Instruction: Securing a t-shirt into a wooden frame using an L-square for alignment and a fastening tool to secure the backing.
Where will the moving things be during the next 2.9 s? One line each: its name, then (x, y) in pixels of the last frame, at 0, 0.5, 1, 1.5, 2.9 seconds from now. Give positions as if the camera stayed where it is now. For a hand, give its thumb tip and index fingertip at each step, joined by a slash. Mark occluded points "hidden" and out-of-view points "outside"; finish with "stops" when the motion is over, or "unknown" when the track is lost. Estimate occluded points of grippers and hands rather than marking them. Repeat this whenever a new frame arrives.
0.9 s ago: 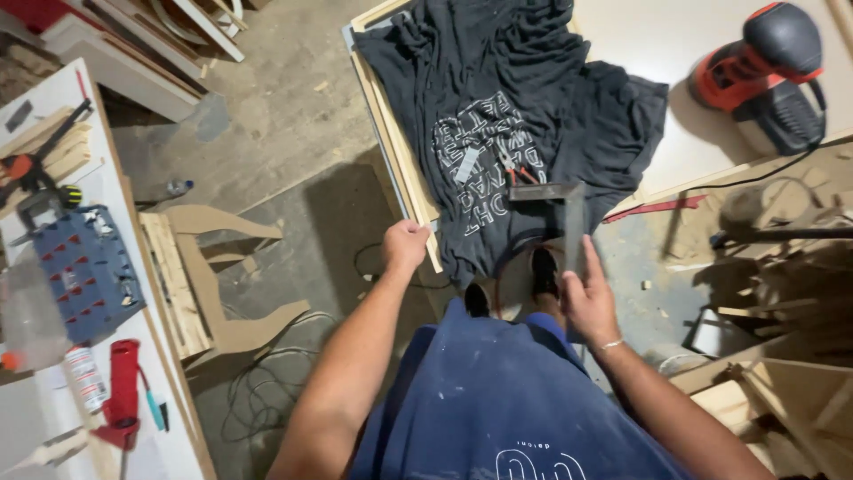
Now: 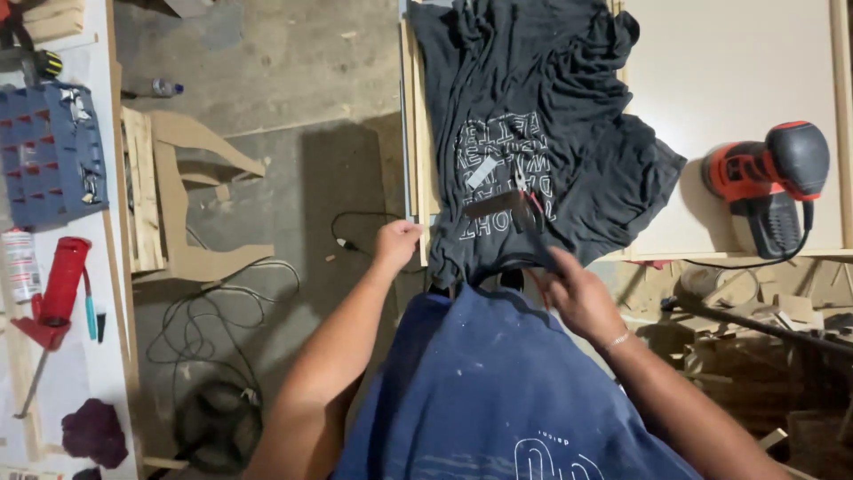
metal L-square: (520, 213) (431, 231) (429, 232) (430, 230) (603, 188)
right hand: (544, 283)/(540, 250) (493, 266)/(456, 239) (489, 269)/(451, 240) (490, 270)/(452, 242) (607, 252)/(618, 217)

